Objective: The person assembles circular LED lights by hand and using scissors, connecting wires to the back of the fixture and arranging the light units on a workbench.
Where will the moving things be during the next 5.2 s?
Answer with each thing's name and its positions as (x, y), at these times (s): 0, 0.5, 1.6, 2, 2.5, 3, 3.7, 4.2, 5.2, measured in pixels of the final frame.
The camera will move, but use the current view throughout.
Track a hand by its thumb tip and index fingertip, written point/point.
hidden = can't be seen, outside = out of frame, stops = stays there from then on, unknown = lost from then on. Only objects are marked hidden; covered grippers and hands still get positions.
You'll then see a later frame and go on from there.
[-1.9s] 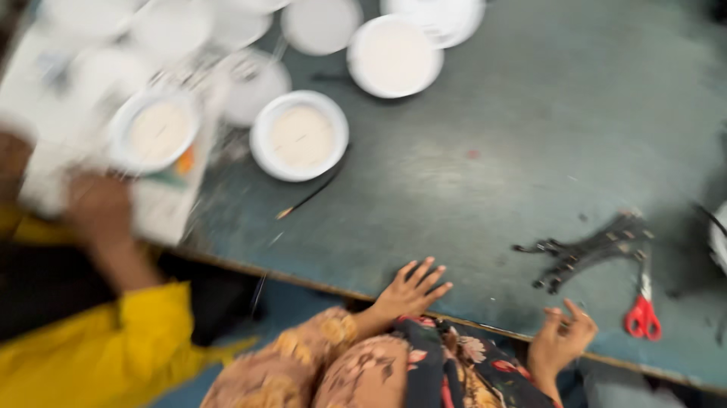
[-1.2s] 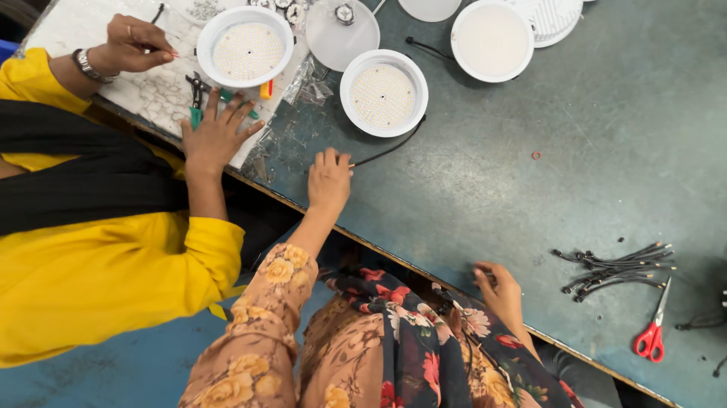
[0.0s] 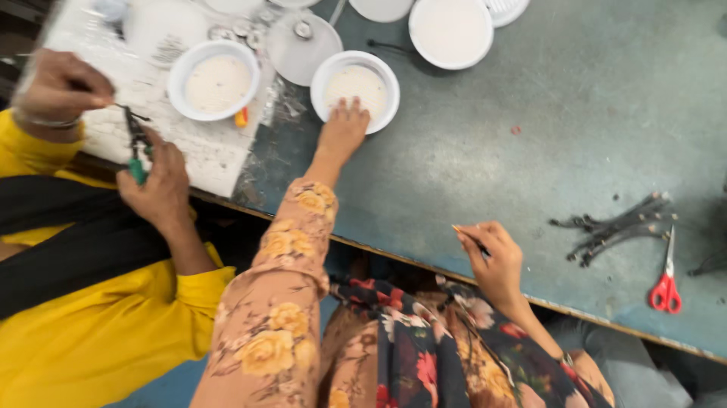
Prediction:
round white LED light fixture: (356, 92) (389, 174) (453, 237) (441, 239) (494, 239) (517, 252) (547, 279) (520, 254) (440, 230)
short black wire with connector: (479, 245) (491, 237) (556, 220) (577, 235) stops
red-handled scissors: (668, 278) (668, 278) (668, 278) (697, 275) (635, 349) (572, 331) (569, 364) (591, 348) (715, 312)
left hand: (365, 120)/(369, 105) (360, 165)/(357, 159) (434, 246)/(432, 225) (427, 250)/(420, 227) (476, 254)/(470, 230) (499, 278)/(496, 258) (509, 309)/(523, 284) (496, 279)/(492, 261) (424, 243)/(415, 219)
right hand: (466, 234)/(465, 226) (473, 231)/(471, 225) (539, 200)/(547, 190) (677, 272)/(708, 271) (635, 317)/(647, 299) (551, 327)/(560, 302) (529, 341)/(519, 315) (545, 311)/(539, 280) (646, 257)/(669, 250)

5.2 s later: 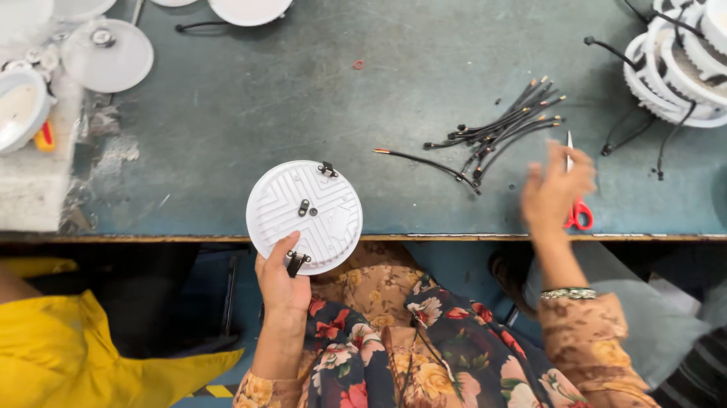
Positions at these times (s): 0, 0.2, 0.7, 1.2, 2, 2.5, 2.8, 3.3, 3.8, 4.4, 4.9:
round white LED light fixture: (304, 216) (314, 215) (315, 213) (334, 217) (331, 218) (337, 214) stops
short black wire with connector: (432, 162) (426, 160) (383, 233) (372, 258) (359, 263) (374, 253) (382, 255) (371, 239) (374, 237) (369, 246) (381, 249)
red-handled scissors: (574, 195) (554, 191) stops
left hand: (295, 236)/(285, 215) (302, 234)/(291, 213) (311, 237)/(302, 214) (337, 251)/(327, 225) (337, 251)/(329, 227) (345, 252)/(337, 230) (342, 252)/(333, 228) stops
right hand: (525, 166)/(539, 152) (407, 167)/(408, 148) (380, 207)/(379, 203) (372, 229)/(370, 220) (366, 233)/(361, 225) (366, 225)/(367, 220) (366, 227)/(366, 223) (374, 223)/(373, 216) (378, 223)/(375, 223) (368, 227)/(365, 219) (368, 227)/(366, 219)

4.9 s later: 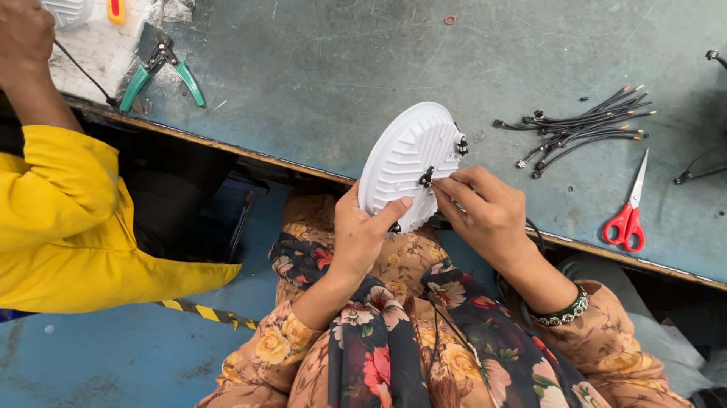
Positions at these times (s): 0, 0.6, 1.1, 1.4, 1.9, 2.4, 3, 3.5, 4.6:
round white LED light fixture: (410, 168) (429, 165) (463, 198) (467, 200) (459, 187) (417, 167) (470, 214) (488, 227) (439, 172)
short black wire with connector: (488, 202) (469, 196) hidden hidden hidden (463, 209) hidden hidden (471, 213)
left hand: (407, 200)/(402, 176) (419, 213)/(417, 181) (429, 243)/(448, 236) (435, 247)/(452, 240) (434, 238)/(442, 218) (412, 207)/(407, 185) (433, 248)/(451, 235) (451, 271)/(470, 260) (430, 214)/(425, 196)
right hand: (436, 189)/(440, 179) (443, 189)/(446, 177) (453, 224)/(461, 191) (458, 219)/(462, 193) (476, 206)/(477, 191) (440, 193)/(444, 185) (453, 229)/(457, 219) (463, 255)/(460, 233) (454, 200)/(464, 197)

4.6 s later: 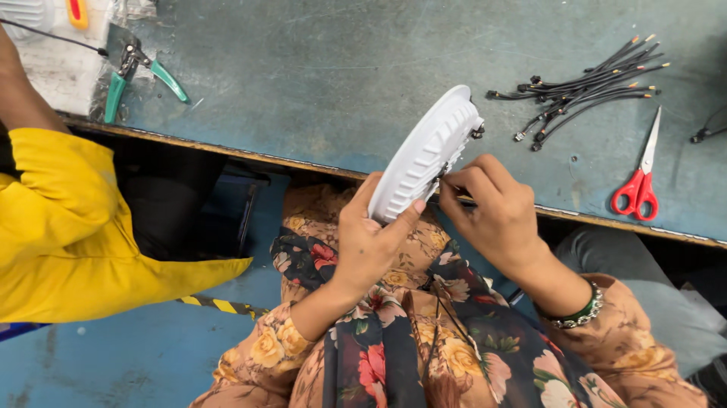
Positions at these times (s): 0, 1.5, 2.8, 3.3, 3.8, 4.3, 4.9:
round white LED light fixture: (425, 156) (470, 215) (443, 200) (437, 197) (441, 197) (429, 198) (445, 194)
short black wire with connector: (463, 197) hidden (474, 284) (469, 279) (464, 275) (456, 278) (463, 275)
left hand: (419, 203)/(412, 184) (435, 264)/(452, 252) (416, 264)/(432, 220) (426, 200)/(421, 196) (416, 184)/(420, 169) (418, 188)/(412, 187) (414, 179)/(400, 183)
right hand: (444, 184)/(454, 181) (474, 250)/(463, 226) (496, 218)/(476, 199) (487, 222)/(480, 203) (492, 213)/(473, 185) (482, 213)/(471, 198) (493, 207)/(481, 187)

